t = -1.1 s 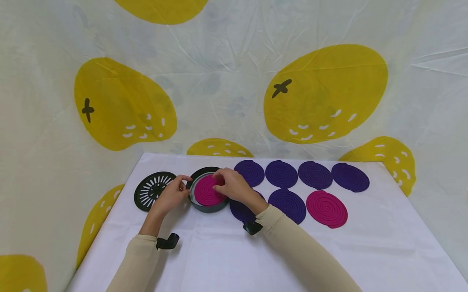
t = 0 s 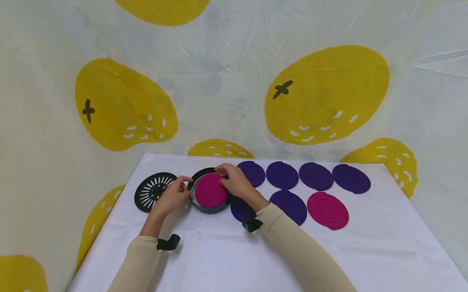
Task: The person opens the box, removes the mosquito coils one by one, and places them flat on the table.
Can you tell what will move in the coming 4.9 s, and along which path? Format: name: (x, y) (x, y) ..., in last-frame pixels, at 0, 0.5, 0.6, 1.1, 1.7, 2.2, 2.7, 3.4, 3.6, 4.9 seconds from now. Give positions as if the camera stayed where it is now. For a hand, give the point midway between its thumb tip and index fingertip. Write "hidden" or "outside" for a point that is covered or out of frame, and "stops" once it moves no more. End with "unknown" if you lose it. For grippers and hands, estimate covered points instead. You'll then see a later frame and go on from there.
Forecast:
pink mosquito coil: (211, 191) (209, 190) (209, 190) (206, 190) (213, 187) (218, 182) (225, 183) (240, 187) (245, 186) (279, 189)
right hand: (222, 175) (221, 184) (220, 186) (217, 192) (225, 185) (231, 180) (238, 180) (254, 182) (260, 182) (294, 185)

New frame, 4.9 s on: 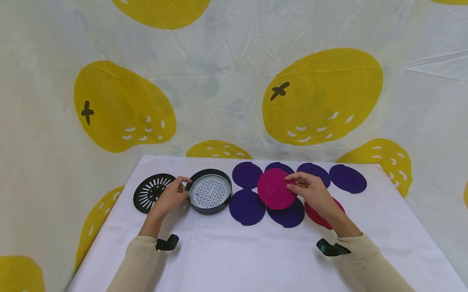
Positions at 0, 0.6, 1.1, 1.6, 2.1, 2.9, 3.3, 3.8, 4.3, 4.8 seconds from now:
pink mosquito coil: (277, 189) (295, 193) (305, 194) (315, 195) (323, 194) (336, 196) (338, 198) (346, 200) (354, 202) (360, 203)
right hand: (292, 185) (309, 187) (321, 188) (332, 190) (341, 190) (354, 190) (357, 190) (364, 191) (369, 191) (373, 192)

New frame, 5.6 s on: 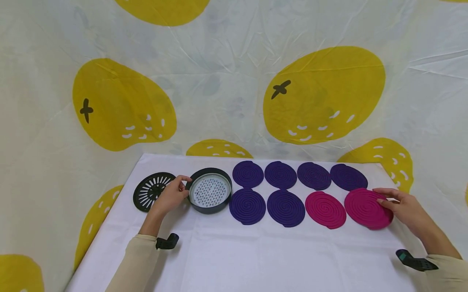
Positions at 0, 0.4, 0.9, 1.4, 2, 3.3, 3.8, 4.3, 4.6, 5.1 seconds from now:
right hand: (382, 195) (382, 198) (382, 200) (380, 199) (374, 198) (327, 191) (323, 191) stops

